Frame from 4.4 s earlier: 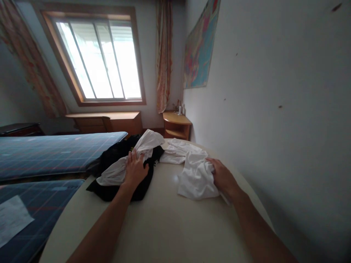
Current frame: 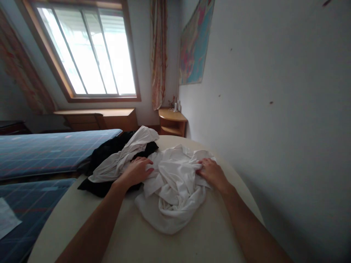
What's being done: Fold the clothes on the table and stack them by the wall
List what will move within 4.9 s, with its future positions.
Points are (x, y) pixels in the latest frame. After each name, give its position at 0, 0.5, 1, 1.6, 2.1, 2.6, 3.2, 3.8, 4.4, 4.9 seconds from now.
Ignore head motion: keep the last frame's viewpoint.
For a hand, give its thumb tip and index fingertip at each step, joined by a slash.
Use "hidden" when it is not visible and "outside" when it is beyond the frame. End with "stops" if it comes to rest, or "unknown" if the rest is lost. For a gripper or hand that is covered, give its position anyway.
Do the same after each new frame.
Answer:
white T-shirt: (175, 184) (176, 183) (168, 179) (173, 173) (176, 169) (177, 166) (177, 164) (175, 165) (173, 164) (165, 162)
left hand: (152, 169)/(152, 166) (156, 172)/(157, 170) (149, 158)/(151, 154) (150, 157)/(150, 157) (152, 160)/(147, 154) unknown
right hand: (198, 170)/(198, 163) (206, 173)/(204, 171) (199, 163)/(198, 162) (200, 158)/(201, 159) (199, 167)/(194, 166) (184, 183)/(183, 183) (212, 157)/(213, 153) (186, 176)/(186, 168) (191, 166)/(191, 166) (210, 149)/(208, 148)

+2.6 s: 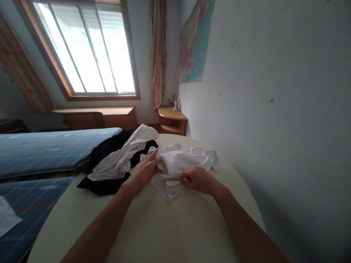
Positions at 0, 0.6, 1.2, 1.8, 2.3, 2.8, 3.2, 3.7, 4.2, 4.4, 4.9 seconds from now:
white T-shirt: (177, 165) (176, 163) (174, 164) (173, 163) (164, 161) (164, 185) (168, 203) (171, 205) (178, 205) (178, 203) (175, 203)
right hand: (184, 182)/(182, 182) (212, 156)/(213, 152) (186, 175)/(185, 167) (191, 164)/(190, 164) (209, 147)/(208, 147) (206, 209)/(202, 208) outside/(218, 252) (213, 242)/(202, 219) outside (202, 242)/(186, 211) (193, 206)/(190, 203)

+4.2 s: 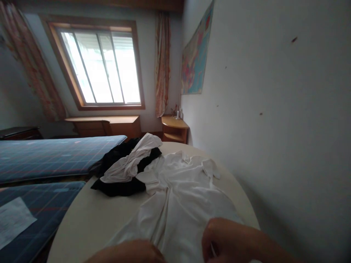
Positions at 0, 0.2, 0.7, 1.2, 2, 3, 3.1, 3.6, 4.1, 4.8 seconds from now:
white T-shirt: (178, 206) (178, 205) (176, 205) (177, 200) (170, 195) (171, 189) stops
right hand: outside/(204, 262) (199, 240)/(186, 212) (192, 208)/(189, 206) (198, 165)/(197, 159) (203, 164)/(202, 158) (195, 155)/(194, 153) (190, 154)/(189, 152) (180, 152)/(181, 153) (168, 157)/(169, 156) (162, 156)/(163, 156)

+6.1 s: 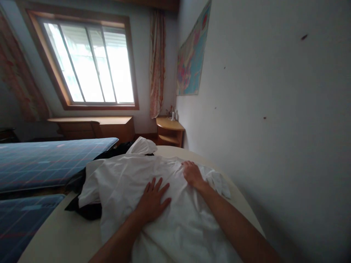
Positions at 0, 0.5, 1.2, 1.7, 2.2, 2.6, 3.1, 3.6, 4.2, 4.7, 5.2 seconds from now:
right hand: (185, 170)/(182, 165) (212, 181)/(216, 179) (214, 181)/(217, 178) (201, 175)/(207, 171) (187, 170)/(194, 166) (191, 171)/(198, 165) (198, 171)/(203, 169) (199, 172)/(200, 167) (216, 173)/(214, 168) (204, 170)/(200, 164) (206, 177)/(209, 174)

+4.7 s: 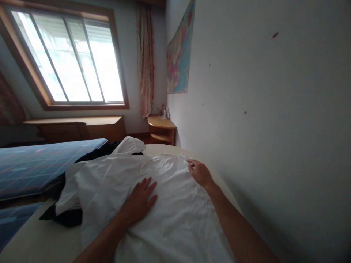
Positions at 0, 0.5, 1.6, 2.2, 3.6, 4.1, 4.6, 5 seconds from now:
right hand: (191, 165)/(188, 159) (194, 172)/(197, 169) (175, 175)/(176, 176) (171, 175)/(168, 171) (185, 185)/(190, 182) (189, 198)/(186, 197) (177, 186)/(179, 178) (177, 168)/(181, 163)

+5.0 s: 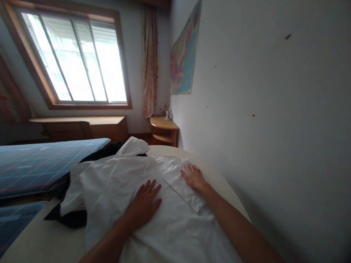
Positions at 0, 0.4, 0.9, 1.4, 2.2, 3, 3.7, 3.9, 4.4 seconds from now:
left hand: (160, 199)/(161, 186) (160, 200)/(161, 186) (160, 199)/(162, 185) (166, 191)/(166, 181) (167, 218)/(166, 198) (187, 214)/(185, 194) (176, 190)/(177, 175) stops
right hand: (181, 171)/(185, 166) (184, 164)/(188, 160) (173, 174)/(182, 166) (177, 169)/(185, 161) (179, 171)/(182, 164) (179, 170)/(183, 163) (182, 169)/(181, 166) (187, 168)/(184, 166) (208, 177)/(211, 181)

